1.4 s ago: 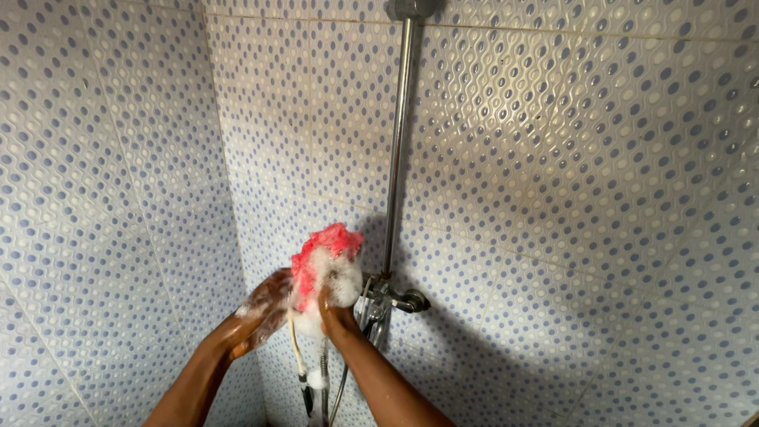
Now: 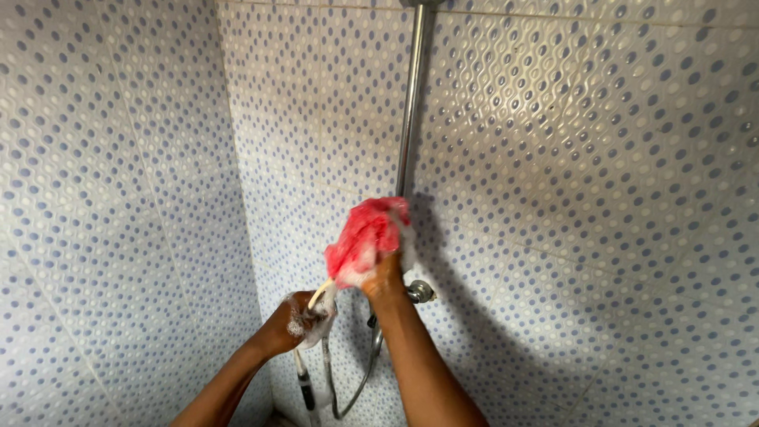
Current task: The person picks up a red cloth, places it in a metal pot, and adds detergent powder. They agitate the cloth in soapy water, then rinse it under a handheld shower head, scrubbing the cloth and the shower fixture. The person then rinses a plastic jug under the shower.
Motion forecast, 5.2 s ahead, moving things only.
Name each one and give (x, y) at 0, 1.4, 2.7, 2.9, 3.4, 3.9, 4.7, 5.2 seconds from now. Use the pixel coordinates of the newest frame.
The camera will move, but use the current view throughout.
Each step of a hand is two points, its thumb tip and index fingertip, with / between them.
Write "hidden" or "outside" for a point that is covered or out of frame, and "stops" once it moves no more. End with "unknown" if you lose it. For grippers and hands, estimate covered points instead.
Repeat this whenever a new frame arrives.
red mesh cloth: (365, 240) (357, 254) (366, 264) (339, 283) (334, 320) (320, 279) (327, 284) (318, 297)
handheld shower head with hose: (314, 301) (303, 285) (305, 281) (308, 264) (304, 275) (297, 265) stops
left hand: (321, 319)/(331, 312) (309, 292)/(318, 276) (306, 292)/(321, 281) (314, 277)/(318, 265) (289, 269)/(296, 259) (295, 279)/(308, 267) (303, 269)/(306, 267) (292, 275)/(301, 265)
right hand: (329, 232)/(346, 213) (342, 259)/(353, 246) (360, 259)/(366, 253) (332, 279)/(334, 278) (326, 306)/(324, 308) (299, 279)/(307, 265) (306, 276)/(311, 269) (300, 286)/(305, 282)

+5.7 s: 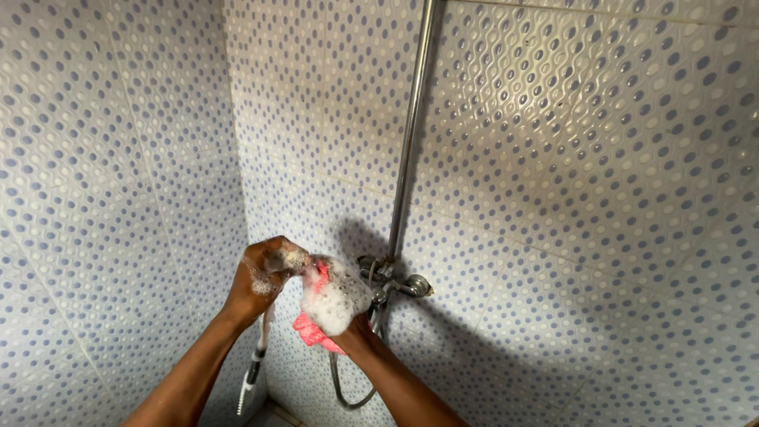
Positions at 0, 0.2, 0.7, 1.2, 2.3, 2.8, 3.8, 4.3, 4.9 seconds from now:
red mesh cloth: (320, 299) (333, 315) (333, 308) (367, 331) (344, 314) (367, 300) (359, 385) (320, 353) (289, 262)
handheld shower head with hose: (299, 261) (297, 273) (300, 308) (305, 296) (315, 314) (319, 292) (320, 389) (294, 370) (261, 275)
left hand: (295, 267)/(304, 262) (272, 261)/(281, 257) (304, 319)/(311, 288) (283, 288)/(277, 283) (325, 320)/(331, 302) (302, 313)/(311, 298) (309, 401)/(312, 400) (292, 385)/(282, 396) (263, 286)/(257, 303)
right hand: (312, 278)/(308, 260) (319, 294)/(317, 284) (320, 290)/(322, 283) (354, 307)/(356, 300) (333, 297)/(334, 288) (360, 283)/(361, 275) (345, 379)/(347, 373) (307, 348)/(308, 341) (281, 258)/(279, 245)

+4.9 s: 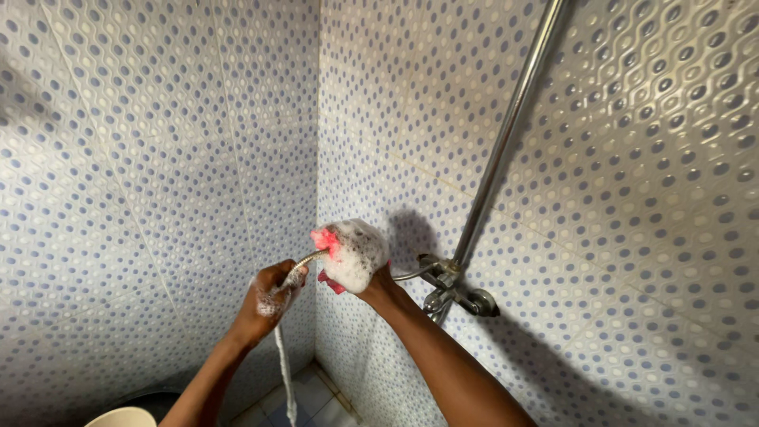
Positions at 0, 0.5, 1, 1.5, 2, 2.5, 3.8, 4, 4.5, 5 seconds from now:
red mesh cloth: (336, 253) (380, 242) (381, 247) (375, 253) (369, 250) (409, 269) (393, 290) (382, 281) (377, 292) (386, 303)
handheld shower head with hose: (306, 260) (333, 233) (348, 250) (345, 267) (343, 261) (343, 256) (345, 288) (337, 305) (333, 345) (362, 398)
left hand: (305, 272)/(298, 287) (318, 244)/(329, 242) (345, 265)/(356, 262) (343, 276)/(357, 273) (347, 270)/(351, 256) (324, 257)/(329, 268) (341, 291)/(343, 319) (338, 306)/(351, 320) (338, 353)/(347, 358) (344, 271)/(380, 250)
right hand: (328, 246)/(329, 232) (374, 230)/(375, 215) (375, 237)/(375, 221) (368, 248)/(368, 231) (360, 248)/(359, 230) (399, 253)/(401, 237) (443, 277)/(412, 262) (427, 279)/(411, 253) (392, 277)/(388, 257) (379, 298)/(372, 274)

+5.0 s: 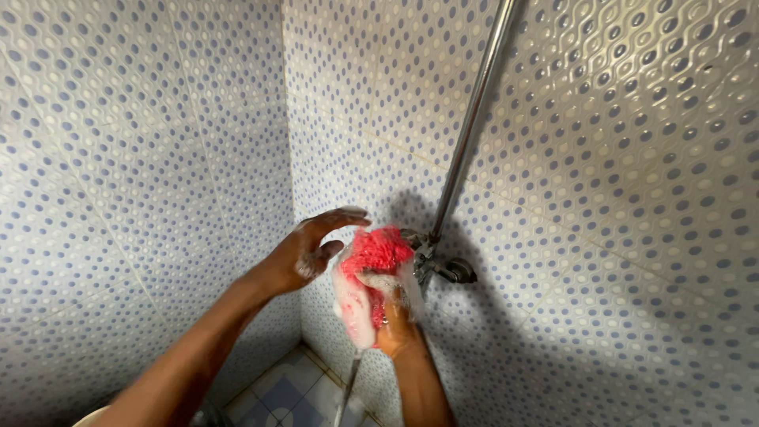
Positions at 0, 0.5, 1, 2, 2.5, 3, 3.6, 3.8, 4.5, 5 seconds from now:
red mesh cloth: (371, 275) (428, 239) (453, 263) (417, 270) (424, 270) (386, 253) (387, 282) (392, 283) (357, 277) (351, 281)
handheld shower head with hose: (355, 365) (425, 329) (438, 357) (393, 215) (397, 236) (363, 202) (349, 218) (352, 226) (338, 193) (344, 189)
left hand: (328, 248)/(362, 225) (394, 235)/(416, 196) (399, 211)/(418, 206) (389, 156)/(392, 162) (374, 188)/(361, 187) (357, 209)/(368, 204) (340, 161)/(350, 169) (341, 170)/(356, 180) (334, 186)/(345, 198) (341, 179)/(350, 181)
right hand: (364, 271)/(355, 249) (439, 219)/(418, 199) (464, 257)/(438, 241) (431, 260)/(407, 258) (426, 266)/(406, 265) (380, 256)/(364, 257) (396, 288)/(381, 289) (394, 284)/(379, 285) (363, 258)/(353, 259) (350, 254)/(345, 257)

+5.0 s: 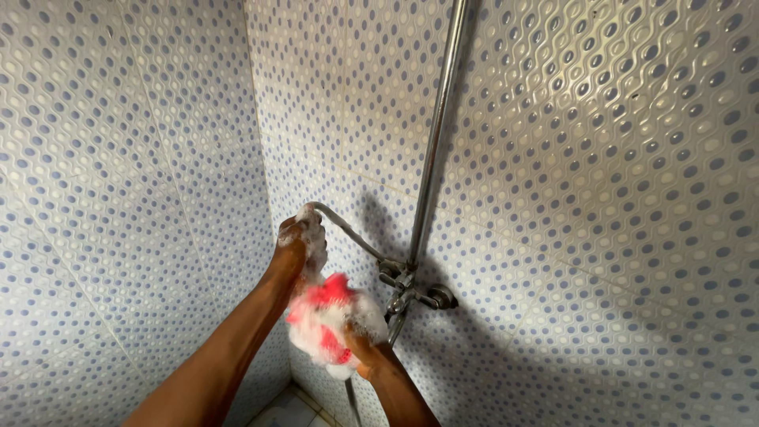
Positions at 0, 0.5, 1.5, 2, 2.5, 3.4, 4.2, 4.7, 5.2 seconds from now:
red mesh cloth: (326, 318) (339, 341) (325, 313) (342, 283) (341, 286) (318, 301) (305, 282) (326, 264) (346, 218)
handheld shower head with hose: (314, 225) (306, 276) (283, 250) (305, 248) (288, 232) (257, 248) (270, 238) (268, 205) (314, 191)
left hand: (312, 215)/(320, 217) (281, 193)/(290, 193) (252, 177)/(267, 186) (294, 226)/(326, 236) (246, 190)/(278, 200) (213, 201)/(222, 209) (246, 187)/(263, 188) (201, 167)/(238, 175) (311, 203)/(323, 199)
right hand: (323, 291)/(319, 294) (337, 324)/(335, 329) (326, 296)/(333, 294) (328, 274)/(335, 271) (340, 276)/(348, 273) (319, 292)/(328, 290) (299, 275)/(308, 272) (300, 266)/(312, 258) (322, 228)/(334, 223)

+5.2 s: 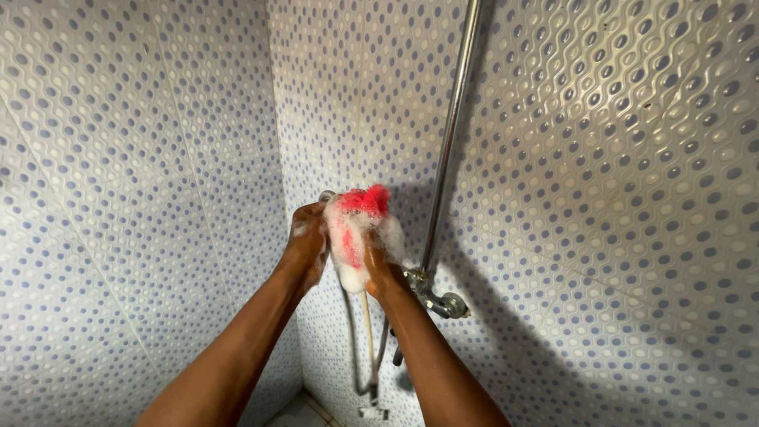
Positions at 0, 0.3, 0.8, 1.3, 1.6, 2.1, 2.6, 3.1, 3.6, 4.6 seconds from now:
red mesh cloth: (358, 225) (361, 222) (315, 260) (289, 271) (289, 286) (322, 283) (355, 232) (336, 300) (339, 393) outside
handheld shower head with hose: (328, 198) (323, 182) (286, 209) (272, 220) (271, 224) (293, 236) (342, 323) (293, 345) (289, 384) outside
left hand: (325, 210)/(337, 206) (331, 189)/(338, 193) (261, 171)/(271, 181) (267, 221)/(282, 219) (265, 221)/(272, 218) (269, 228)/(280, 230) (344, 374)/(333, 347) (299, 351)/(307, 363) (286, 367)/(288, 361) outside
right hand: (335, 234)/(346, 229) (330, 235)/(341, 230) (300, 267)/(312, 257) (281, 271)/(289, 251) (281, 291)/(284, 274) (301, 288)/(313, 281) (344, 241)/(351, 241) (332, 307)/(337, 301) (330, 419)/(333, 411) outside

